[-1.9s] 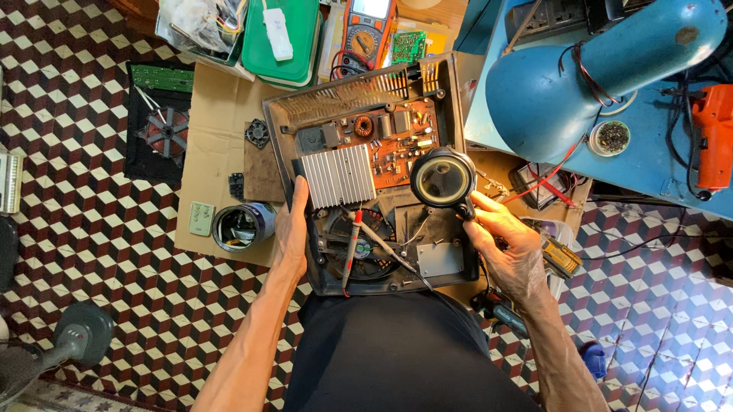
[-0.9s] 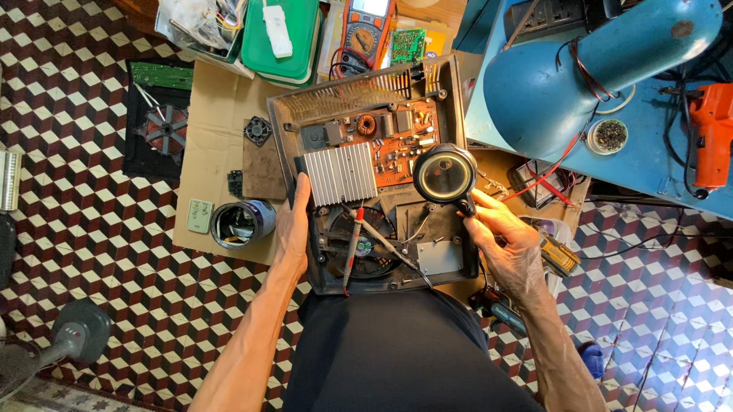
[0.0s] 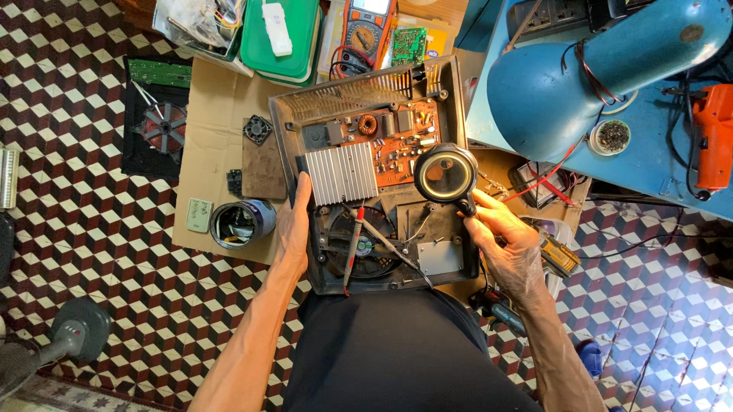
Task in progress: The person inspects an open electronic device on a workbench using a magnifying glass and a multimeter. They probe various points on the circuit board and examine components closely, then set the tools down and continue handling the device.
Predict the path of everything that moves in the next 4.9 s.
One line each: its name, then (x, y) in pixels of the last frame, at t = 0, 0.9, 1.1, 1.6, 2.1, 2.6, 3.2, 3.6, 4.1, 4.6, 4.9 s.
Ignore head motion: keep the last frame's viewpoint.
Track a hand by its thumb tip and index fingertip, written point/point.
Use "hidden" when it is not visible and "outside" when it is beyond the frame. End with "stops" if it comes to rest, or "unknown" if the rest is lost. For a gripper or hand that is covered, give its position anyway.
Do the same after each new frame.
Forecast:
magnifying glass with clip stand: (446, 174) (455, 173) (459, 173) (465, 174) stops
left hand: (303, 179)/(313, 183) (306, 173)/(322, 179) (309, 171)/(325, 177) (314, 170)/(330, 175) (314, 171)/(329, 176) (314, 173)/(326, 178) (314, 174)/(326, 177) (314, 174)/(329, 179) (316, 174)/(321, 182) stops
right hand: (471, 224)/(465, 209) (477, 225)/(472, 210) (482, 225)/(477, 210) (484, 226)/(482, 210) stops

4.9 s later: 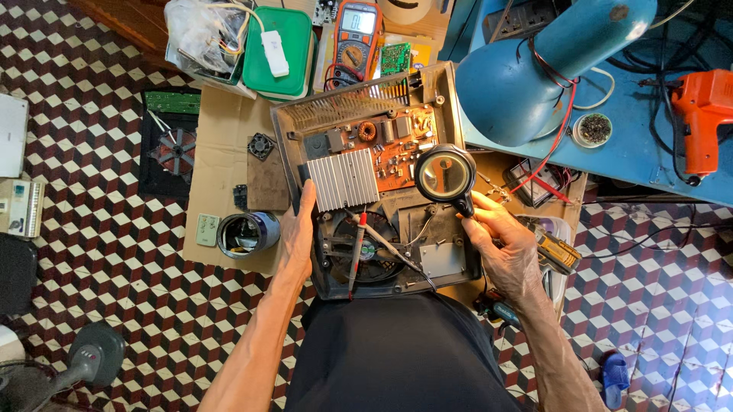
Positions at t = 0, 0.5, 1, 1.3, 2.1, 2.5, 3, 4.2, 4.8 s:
open electronic device with circuit board: (376, 188) (376, 189) (375, 193) (347, 194) (312, 227) (303, 229) (288, 221) (332, 201) (337, 194)
magnifying glass with clip stand: (444, 174) (443, 174) (444, 178) (464, 200) outside (679, 127) (623, 168) stops
red multimeter probe: (357, 248) (357, 248) (357, 248) (357, 248) (357, 248) (357, 248) (357, 248) (357, 248) (284, 255)
black multimeter probe: (384, 241) (384, 241) (384, 241) (384, 241) (384, 241) (384, 241) (384, 241) (384, 241) (289, 229)
left hand: (309, 187)/(314, 195) (310, 188)/(314, 197) (305, 186)/(320, 198) (284, 191)/(302, 198) (260, 230)/(276, 230) (246, 241)/(261, 247) (231, 227)/(241, 232) (287, 180)/(282, 187) (309, 243)/(326, 271)
right hand: (469, 224)/(465, 209) (470, 224)/(464, 210) (464, 229)/(464, 213) (495, 251)/(495, 237) (719, 128)/(708, 141) (686, 131)/(685, 126) (496, 237)/(487, 234) (397, 254)/(390, 258) (457, 276)/(450, 273)

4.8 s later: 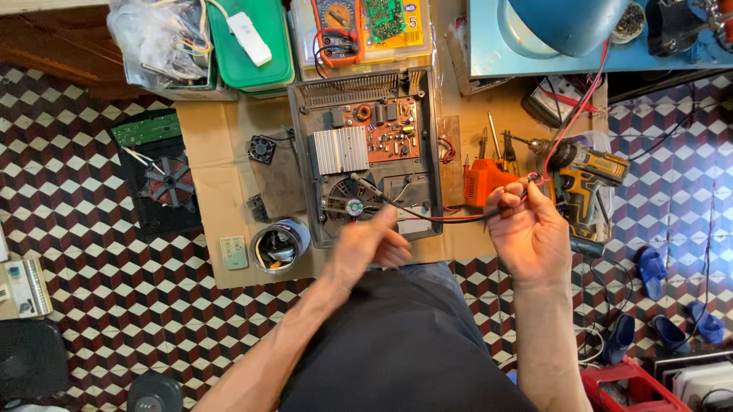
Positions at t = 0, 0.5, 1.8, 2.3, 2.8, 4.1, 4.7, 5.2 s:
red multimeter probe: (372, 220) (404, 200) (356, 142) (366, 136) (374, 136) (382, 134) stops
black multimeter probe: (371, 188) (436, 188) (568, 185) (566, 131) (465, 126) (454, 130) stops
left hand: (373, 208)/(394, 233) (422, 221)/(443, 233) (380, 143)/(379, 130) (388, 139)/(387, 133) (396, 140)/(393, 136) (402, 139)/(401, 135) stops
right hand: (539, 188)/(530, 188) (515, 217)/(509, 211) (578, 192)/(587, 166) (542, 162)/(544, 153) (452, 141)/(447, 138) (442, 145)/(438, 146) stops

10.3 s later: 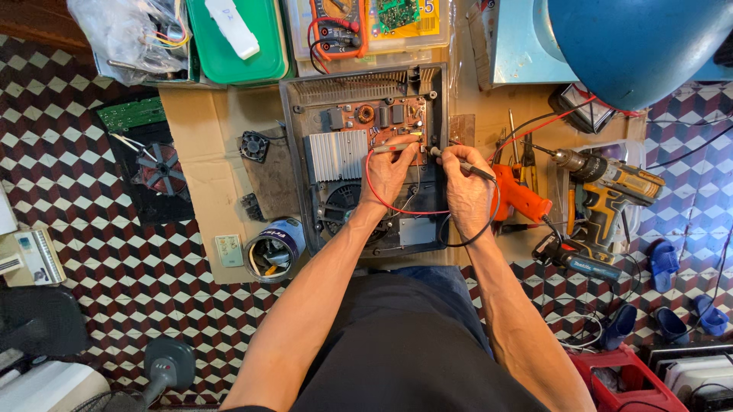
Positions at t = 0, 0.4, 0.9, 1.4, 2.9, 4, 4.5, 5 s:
red multimeter probe: (393, 147) (393, 147) (392, 147) (393, 148) (466, 256) hidden hidden hidden
black multimeter probe: (460, 162) (462, 163) (461, 163) (461, 163) (511, 217) (475, 202) hidden hidden
left hand: (414, 147)/(415, 139) (415, 147)/(415, 139) (414, 147)/(416, 139) (414, 147)/(415, 140) (480, 230)/(486, 188) (410, 164)/(397, 129) (369, 160)/(347, 148) (365, 176)/(351, 147)
right hand: (447, 154)/(444, 153) (448, 153)/(444, 151) (447, 151)/(444, 150) (448, 153)/(444, 152) (501, 207)/(491, 191) (479, 209)/(466, 173) (469, 196)/(464, 165) (431, 207)/(437, 174)

